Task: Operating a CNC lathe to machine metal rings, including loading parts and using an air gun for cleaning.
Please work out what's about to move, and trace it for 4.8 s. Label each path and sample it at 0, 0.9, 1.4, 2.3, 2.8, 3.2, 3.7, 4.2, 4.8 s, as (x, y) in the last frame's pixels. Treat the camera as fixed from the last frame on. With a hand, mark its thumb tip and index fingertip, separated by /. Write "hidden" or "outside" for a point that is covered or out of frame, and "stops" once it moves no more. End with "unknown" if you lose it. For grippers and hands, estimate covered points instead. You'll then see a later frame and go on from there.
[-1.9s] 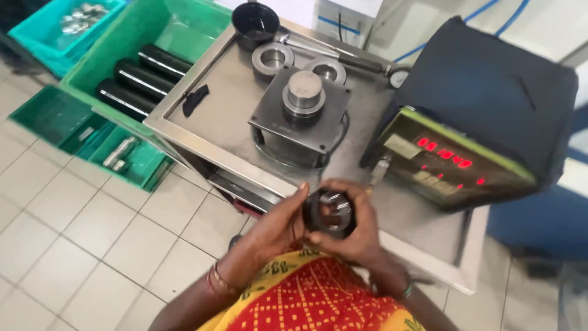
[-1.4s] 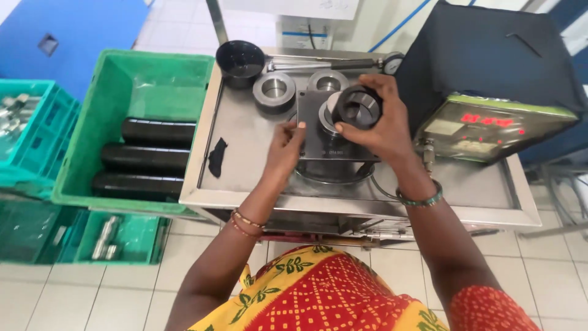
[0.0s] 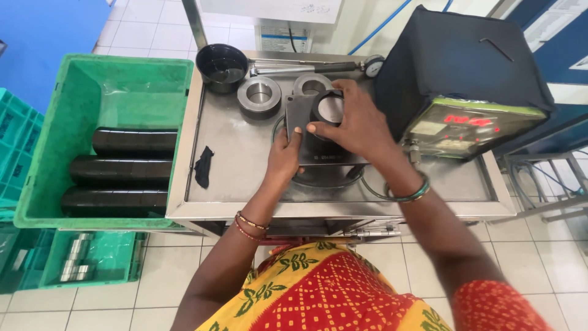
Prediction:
black metal ring: (328, 113) (329, 112) (326, 108) (147, 105) (123, 144) hidden hidden hidden hidden
left hand: (298, 127)/(301, 134) (292, 129)/(298, 131) (288, 126)/(297, 132) (166, 104)/(157, 101) (137, 139)/(119, 146) (99, 138)/(91, 134) (447, 210)/(447, 197) outside outside
right hand: (311, 126)/(340, 85) (325, 146)/(325, 75) (315, 133)/(320, 76) (249, 160)/(237, 115) (323, 188)/(320, 172) (339, 229)/(336, 213) (536, 330)/(531, 308) outside outside

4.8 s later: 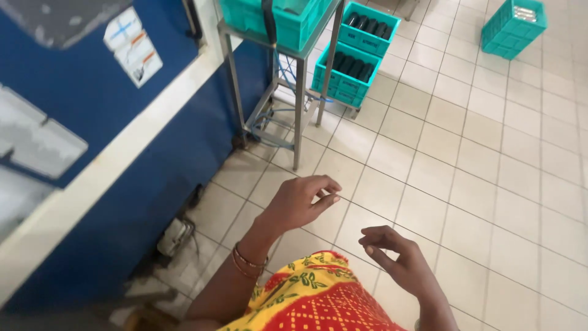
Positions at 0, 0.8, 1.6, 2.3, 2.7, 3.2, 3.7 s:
black air gun with blue hose: (269, 20) (275, 12) outside outside outside outside outside
left hand: (337, 199)/(335, 190) (282, 40)/(260, 46) outside outside outside outside outside
right hand: (366, 246)/(364, 231) (365, 91)/(359, 86) (282, 40)/(277, 36) (282, 3)/outside outside outside outside

